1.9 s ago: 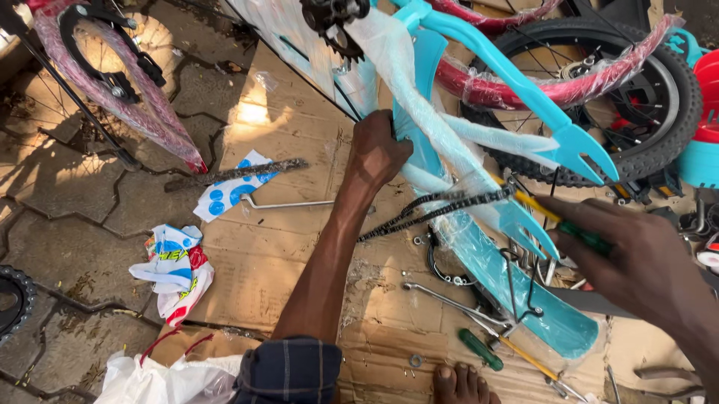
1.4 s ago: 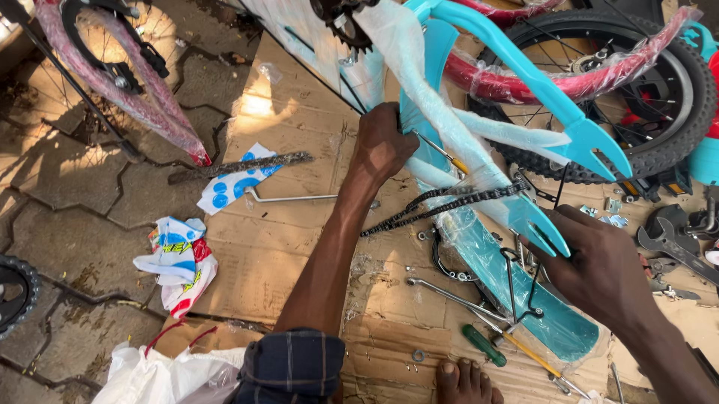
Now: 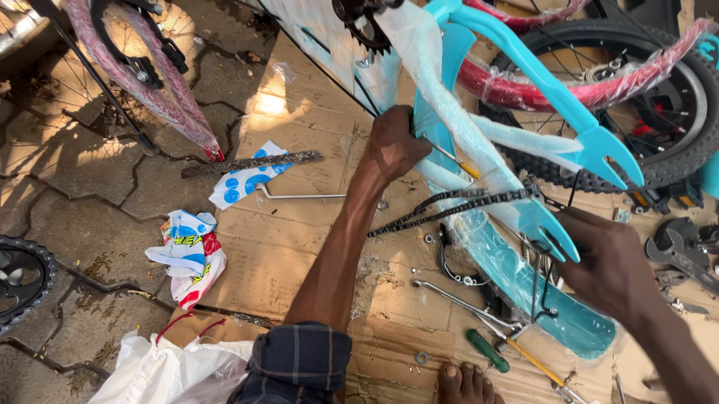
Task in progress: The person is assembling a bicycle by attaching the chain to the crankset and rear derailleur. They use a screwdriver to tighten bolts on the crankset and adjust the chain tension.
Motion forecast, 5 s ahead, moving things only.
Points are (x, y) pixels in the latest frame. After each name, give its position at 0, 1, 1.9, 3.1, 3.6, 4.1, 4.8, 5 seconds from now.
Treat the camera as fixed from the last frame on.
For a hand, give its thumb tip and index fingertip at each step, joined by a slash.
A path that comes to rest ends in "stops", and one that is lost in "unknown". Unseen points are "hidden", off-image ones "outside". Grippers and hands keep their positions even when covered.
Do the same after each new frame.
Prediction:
long screwdriver with yellow shaft and green handle: (500, 196) (485, 203) (489, 203) (500, 202) (496, 190) (508, 197) (518, 192) (511, 192)
turquoise bicycle frame with chain and mudguard: (440, 101) (434, 96) (437, 99) (441, 102) (442, 106) (432, 113) stops
right hand: (547, 242)/(536, 217) (517, 258)/(530, 236) (522, 261)/(522, 238) (556, 253)/(550, 224) (552, 243)/(548, 218) (540, 236)/(532, 207) (548, 208)/(530, 209) (543, 228)/(536, 204)

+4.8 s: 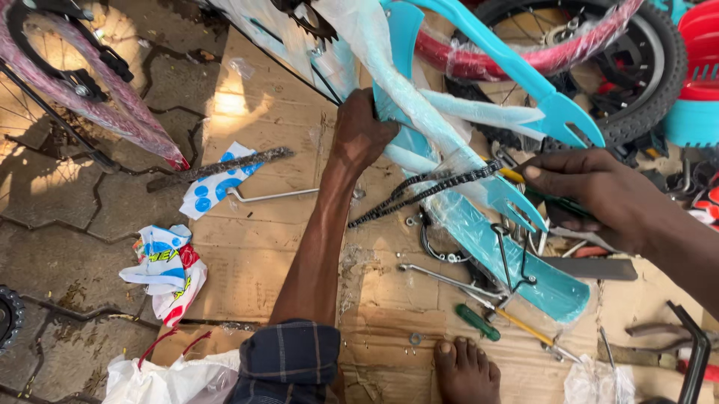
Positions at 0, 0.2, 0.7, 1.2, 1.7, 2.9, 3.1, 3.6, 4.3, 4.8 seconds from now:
long screwdriver with yellow shaft and green handle: (494, 167) (487, 167) (485, 175) (455, 174) (460, 180) (481, 168) (483, 166) (481, 161) (477, 171) (463, 170)
turquoise bicycle frame with chain and mudguard: (399, 90) (399, 90) (392, 90) (382, 82) (378, 87) (395, 95) (395, 93) (392, 89) (396, 92) (390, 85)
left hand: (395, 124)/(389, 115) (395, 125)/(390, 116) (395, 125)/(388, 109) (396, 122)/(387, 105) (403, 115)/(391, 91) (399, 127)/(391, 108) stops
right hand: (525, 180)/(508, 183) (523, 201)/(514, 177) (519, 205)/(511, 189) (494, 233)/(494, 216) (501, 217)/(491, 212) (522, 214)/(508, 176) (521, 206)/(509, 177) (521, 205)/(510, 173) (526, 214)/(511, 183) (514, 221)/(501, 206)

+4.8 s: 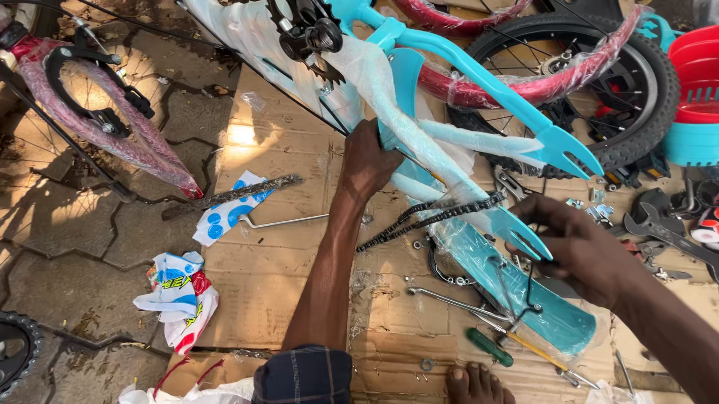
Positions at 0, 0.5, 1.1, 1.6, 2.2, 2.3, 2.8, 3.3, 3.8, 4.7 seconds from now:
long screwdriver with yellow shaft and green handle: (467, 196) (473, 188) (481, 193) (471, 191) (473, 191) (473, 196) (477, 196) (466, 194) stops
right hand: (520, 245)/(507, 231) (530, 233)/(511, 217) (526, 231)/(514, 210) (525, 239)/(510, 211) (530, 232)/(511, 221) (525, 239)/(512, 209) (524, 231)/(515, 203) (521, 238)/(509, 221) (547, 254)/(519, 215) (522, 247)/(515, 217)

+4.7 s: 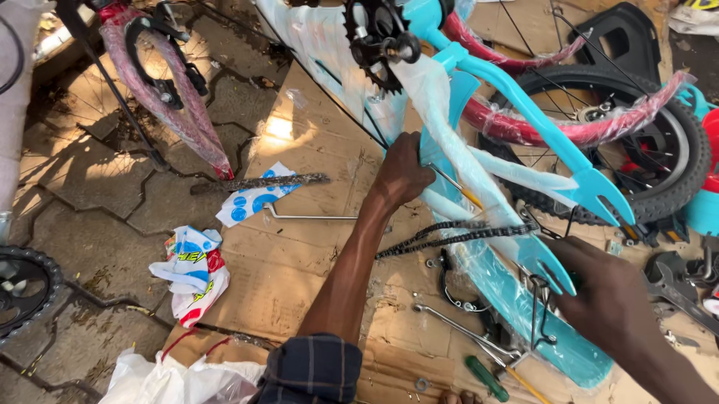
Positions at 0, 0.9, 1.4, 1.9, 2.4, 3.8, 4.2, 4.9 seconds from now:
long screwdriver with yellow shaft and green handle: (494, 218) (658, 197) (622, 165) (587, 132) (578, 108) (568, 101) (566, 98) (629, 106)
turquoise bicycle frame with chain and mudguard: (444, 135) (449, 145) (460, 164) (468, 146) (457, 140) (455, 135) (450, 134) (504, 115)
left hand: (429, 169)/(424, 151) (428, 164)/(424, 147) (417, 183)/(391, 172) (420, 299)/(425, 294) (402, 223)/(414, 223) (424, 160)/(423, 162) (419, 157)/(423, 155) (422, 236)/(434, 236)
right hand: (542, 277)/(538, 248) (613, 252)/(643, 259) (569, 189)/(569, 178) (568, 169)/(587, 158) (565, 168)/(586, 166) (565, 170)/(584, 161) (562, 170)/(581, 163) (443, 393)/(450, 382)

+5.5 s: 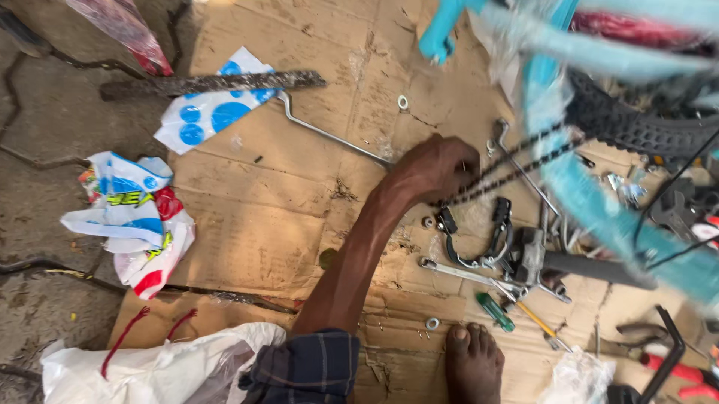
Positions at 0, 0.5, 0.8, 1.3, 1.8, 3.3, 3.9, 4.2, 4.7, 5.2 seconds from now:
turquoise bicycle frame with chain and mudguard: (573, 39) (551, 62) (537, 65) (565, 9) outside outside outside stops
left hand: (461, 182)/(466, 178) (464, 205)/(468, 197) (437, 204)/(435, 209) (486, 130)/(487, 129) (467, 138)/(469, 137) outside (473, 24)/(478, 13) (475, 23)/(481, 12) (476, 17)/(474, 11) (474, 16)/outside
right hand: (456, 339)/(461, 328) (455, 345)/(459, 333) (455, 339)/(458, 324) (471, 277)/(479, 258) (691, 30)/outside (708, 8)/outside (688, 11)/outside (690, 9)/outside (690, 9)/outside (696, 6)/outside

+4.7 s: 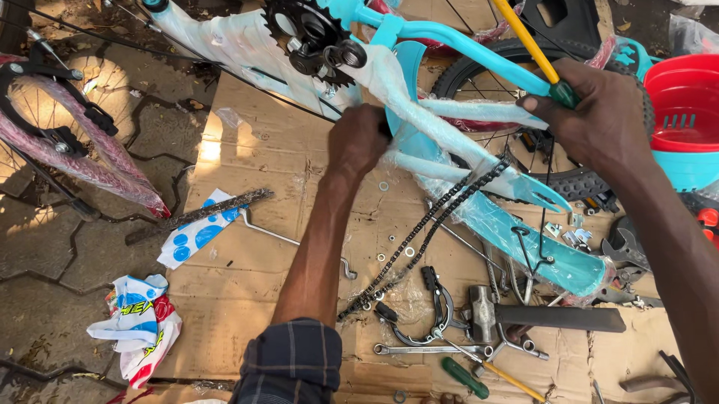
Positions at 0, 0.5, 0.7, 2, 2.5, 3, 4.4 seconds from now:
long screwdriver with yellow shaft and green handle: (520, 31) (526, 34) (528, 32) (523, 22) (526, 36) (529, 28) (622, 25)
left hand: (385, 130)/(385, 125) (383, 130)/(381, 115) (379, 130)/(385, 118) (384, 128)/(385, 119) (383, 126)/(382, 123) (385, 130)/(387, 122) (409, 147)/(384, 120)
right hand: (524, 107)/(544, 93) (525, 106)/(543, 89) (525, 106)/(546, 89) (523, 108)/(540, 88) (522, 108)/(541, 90) (527, 111)/(548, 100) (592, 135)/(608, 89)

